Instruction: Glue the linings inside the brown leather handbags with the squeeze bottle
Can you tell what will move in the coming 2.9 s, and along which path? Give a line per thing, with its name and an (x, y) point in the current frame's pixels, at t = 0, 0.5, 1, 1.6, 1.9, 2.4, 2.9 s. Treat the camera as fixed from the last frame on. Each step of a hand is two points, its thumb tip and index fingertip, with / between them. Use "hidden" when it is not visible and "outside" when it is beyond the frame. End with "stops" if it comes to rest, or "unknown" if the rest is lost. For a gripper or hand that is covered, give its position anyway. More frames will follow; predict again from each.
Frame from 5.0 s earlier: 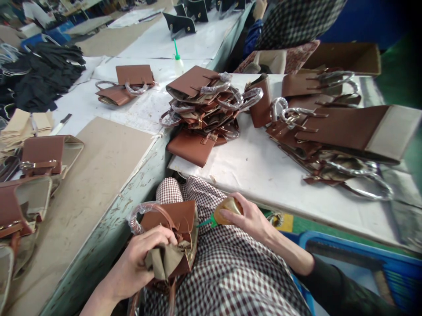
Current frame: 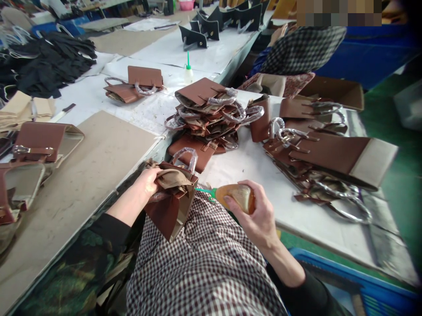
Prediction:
brown leather handbag with khaki lining: (171, 197) (172, 198) (173, 197) (172, 196) (172, 196) (169, 195) (159, 198)
amber glue squeeze bottle with green nozzle: (234, 197) (232, 197) (223, 209) (216, 218) (216, 222) stops
left hand: (163, 163)/(165, 165) (165, 164)/(167, 165) (165, 164)/(167, 165) (164, 164)/(165, 165) (163, 164)/(166, 165) (157, 167)/(158, 164) (137, 181)/(135, 176)
right hand: (228, 196)/(238, 186) (225, 196)/(235, 186) (217, 208)/(226, 198) (211, 219)/(217, 208) (212, 221)/(217, 210) stops

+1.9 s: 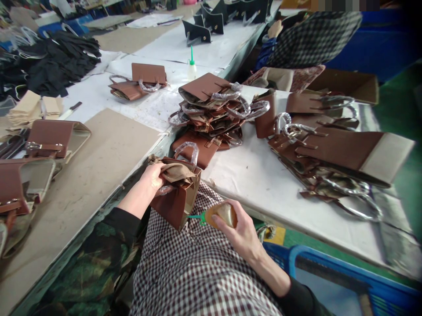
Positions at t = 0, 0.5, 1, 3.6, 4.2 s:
brown leather handbag with khaki lining: (176, 191) (174, 190) (164, 193) hidden (140, 238)
amber glue squeeze bottle with green nozzle: (220, 216) (222, 216) (223, 215) (208, 242) (209, 243)
left hand: (168, 160)/(170, 161) (162, 163)/(163, 160) (142, 176)/(141, 171) unknown
right hand: (216, 215)/(221, 205) (218, 214)/(225, 204) (217, 215)/(224, 204) (203, 233)/(206, 237) (205, 231)/(205, 240)

